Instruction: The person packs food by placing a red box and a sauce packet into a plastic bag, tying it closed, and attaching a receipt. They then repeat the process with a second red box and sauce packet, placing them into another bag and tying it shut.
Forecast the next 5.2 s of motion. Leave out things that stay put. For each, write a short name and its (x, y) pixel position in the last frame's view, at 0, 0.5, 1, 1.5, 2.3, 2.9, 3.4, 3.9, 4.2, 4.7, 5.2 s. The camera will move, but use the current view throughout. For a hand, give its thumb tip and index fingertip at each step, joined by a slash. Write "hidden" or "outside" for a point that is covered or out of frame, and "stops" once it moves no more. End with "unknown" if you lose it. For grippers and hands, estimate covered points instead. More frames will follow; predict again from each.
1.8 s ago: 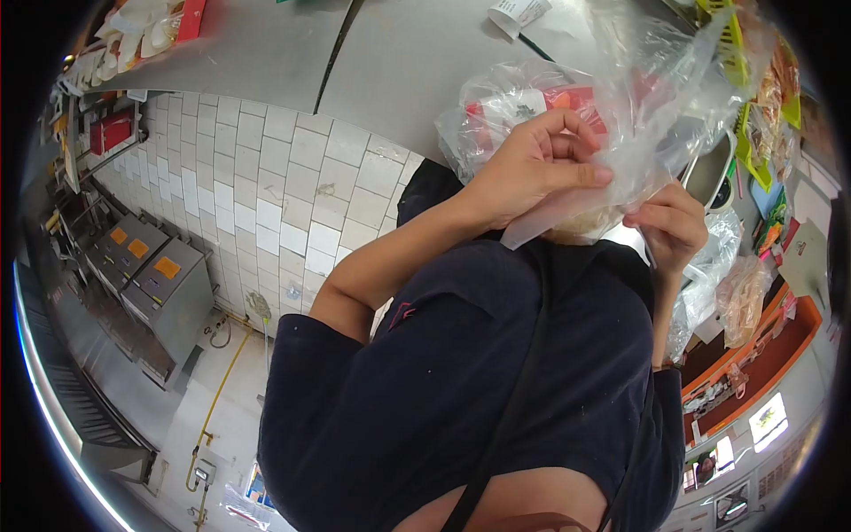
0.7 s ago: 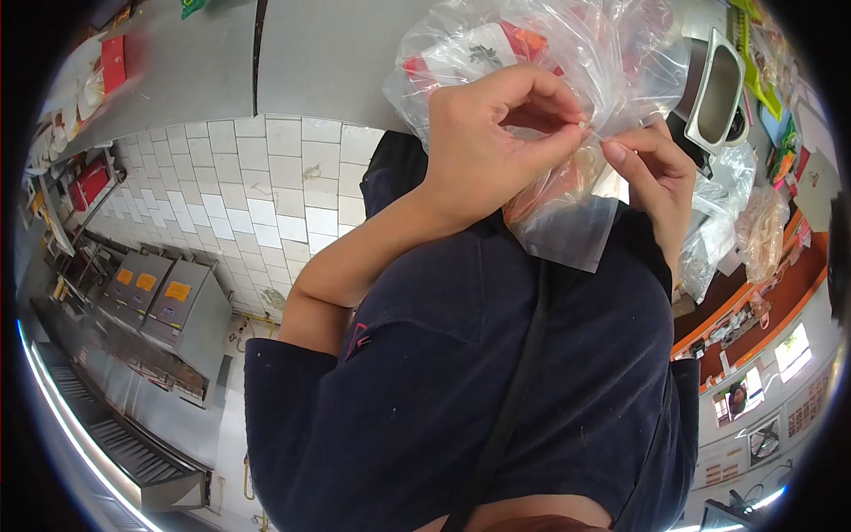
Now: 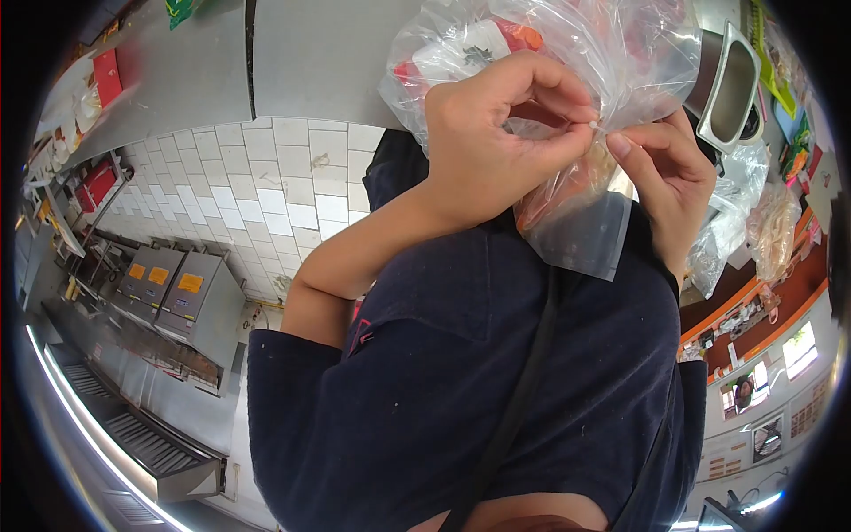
red food box in a clear plastic bag: (468, 64) (468, 64) (468, 64) (468, 64) (468, 64) (468, 64) (468, 64) (468, 64) (468, 64) (468, 64) (552, 75)
clear plastic bag with a sauce packet: (596, 144) (593, 147) (592, 148) (585, 146) (580, 143) (505, 66) (747, 429) (614, 467) (630, 411) (638, 363) (645, 271)
left hand: (582, 123)/(571, 91) (581, 126)/(572, 91) (581, 124)/(575, 96) (569, 136)/(575, 101) (531, 184)/(511, 146) outside unknown
right hand: (611, 140)/(616, 126) (610, 141)/(618, 133) (612, 143)/(621, 133) (595, 145)/(603, 128) (595, 143)/(605, 134) (546, 211)/(552, 199) (613, 382)/(765, 255) (672, 456)/(684, 432) (666, 441)/(672, 418) (655, 383)/(645, 349) (630, 254)/(586, 233)

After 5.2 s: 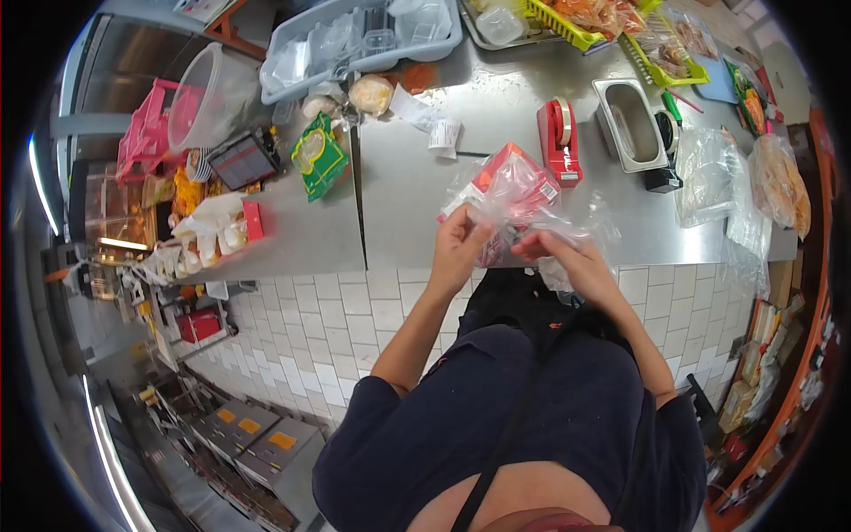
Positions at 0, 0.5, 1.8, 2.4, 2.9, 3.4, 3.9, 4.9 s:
red food box in a clear plastic bag: (505, 193) (503, 189) (517, 191) (529, 188) (533, 189) (521, 189) (517, 182) (512, 186)
clear plastic bag with a sauce packet: (572, 242) (557, 236) (539, 244) (521, 228) (556, 237) (544, 236) (541, 224) (541, 230)
left hand: (489, 218)/(487, 224) (531, 238)/(504, 178) (468, 238)/(492, 201) (517, 238)/(453, 195) (505, 219)/(469, 194) (468, 231)/(445, 197) (496, 213)/(433, 162) (495, 195)/(445, 179)
right hand: (544, 232)/(527, 241) (524, 213)/(499, 214) (561, 178)/(557, 196) (549, 233)/(538, 219) (623, 114)/(623, 112) (620, 125)/(622, 125) (631, 125)/(631, 124) (634, 114)/(631, 108)

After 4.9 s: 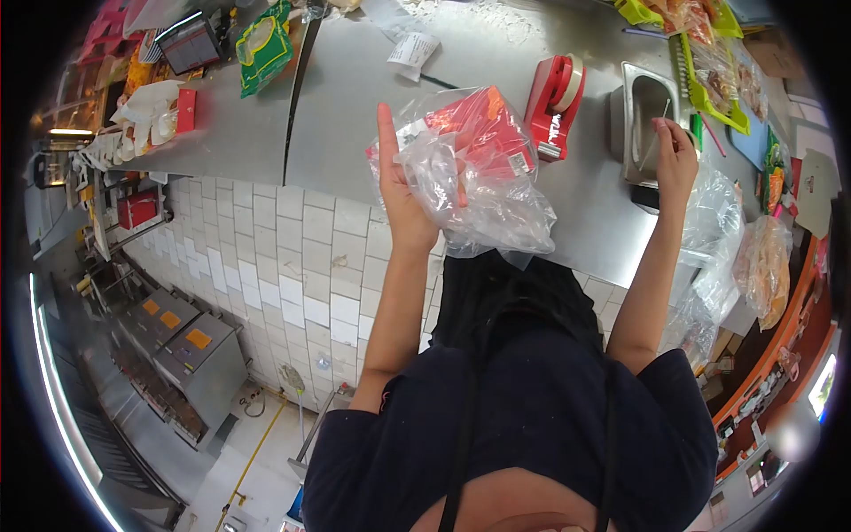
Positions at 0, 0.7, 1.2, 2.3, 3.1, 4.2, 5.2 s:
red food box in a clear plastic bag: (468, 140) (450, 148) (445, 155) (441, 148) (433, 148) (434, 147) (441, 148)
clear plastic bag with a sauce packet: (485, 210) (492, 209) (492, 225) (498, 233) (510, 236) (501, 233) (488, 228)
thin white zip tie: (657, 130) hidden hidden (404, 222) (435, 192) (451, 202) (431, 218)
left hand: (437, 145)/(380, 105) (444, 157)/(366, 116) (421, 232)/(414, 140) (398, 223)/(377, 169) (436, 207)/(421, 183) (434, 204)/(437, 194) (423, 226)/(421, 221)
right hand: (660, 120)/(658, 111) (529, 158)/(509, 142) (488, 215)/(480, 201) (470, 223)/(468, 212) (452, 195)/(457, 180) (464, 206)/(469, 197) (449, 214)/(450, 206)

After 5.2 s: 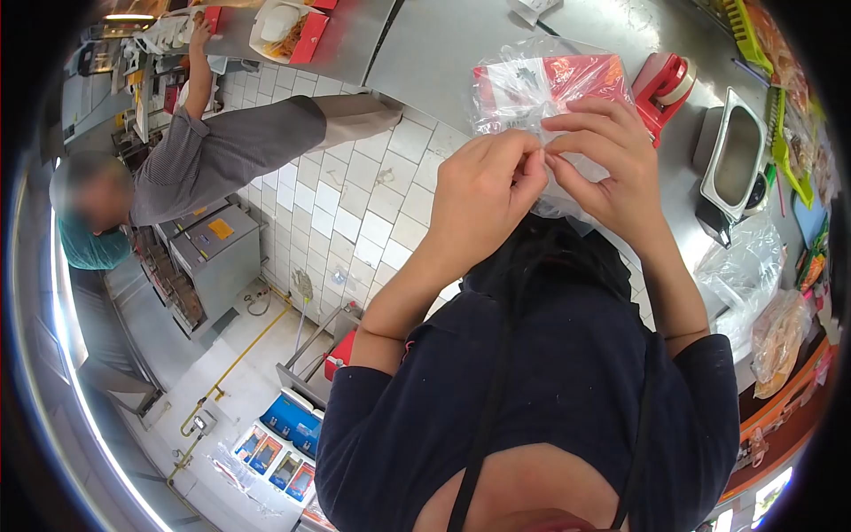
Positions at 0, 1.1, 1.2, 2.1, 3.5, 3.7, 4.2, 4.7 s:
red food box in a clear plastic bag: (552, 93) (558, 99) (562, 95) outside outside stops
clear plastic bag with a sauce packet: (565, 186) (571, 181) (570, 170) (498, 2) outside stops
printed paper receipt: (532, 8) (532, 8) (532, 8) outside (561, 165) (551, 156) (410, 89) (411, 29)
thin white zip tie: (544, 150) (555, 180) hidden hidden hidden hidden hidden hidden
left hand: (534, 155)/(534, 150) (536, 180)/(538, 178) (519, 145)/(530, 147) (279, 9)/outside (600, 179)/(607, 177) (623, 175)/(622, 181) (372, 44)/(397, 45) outside
right hand: (561, 153)/(564, 146) (557, 173)/(571, 157) (546, 178)/(568, 144) outside (563, 254)/(565, 248) (565, 238)/(565, 234) (505, 101)/(501, 94) (506, 49)/(504, 53)

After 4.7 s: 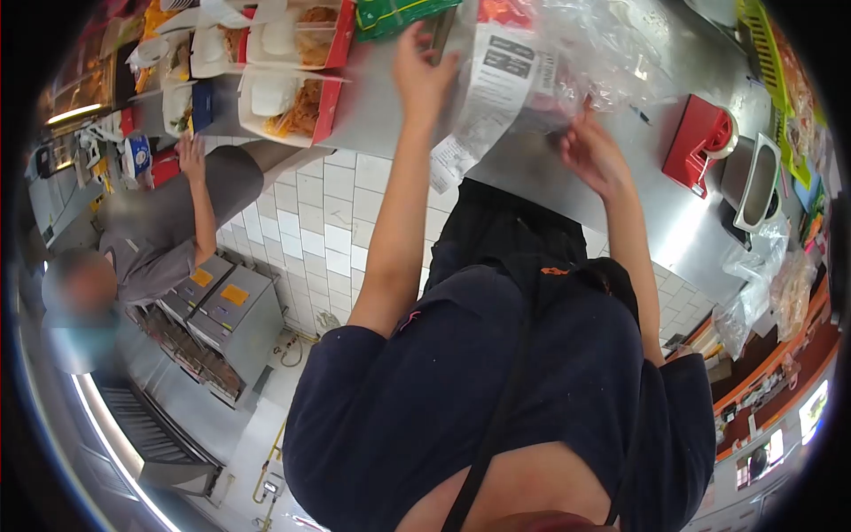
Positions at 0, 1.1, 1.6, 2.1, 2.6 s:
red food box in a clear plastic bag: (532, 47) (532, 47) (535, 60) (535, 58) (666, 272)
clear plastic bag with a sauce packet: (601, 60) (601, 60) (601, 60) (618, 74) (692, 445)
printed paper receipt: (485, 104) (485, 104) (502, 102) (501, 100) (553, 296)
left hand: (456, 46)/(424, 25) (652, 198)/(650, 198) (469, 59)/(466, 56) (456, 94)/(459, 75) (525, 186)/(536, 156)
right hand: (580, 118)/(572, 118) (635, 260)/(631, 257) (585, 102)/(592, 100) (624, 88)/(653, 78) (690, 443)/(708, 433)

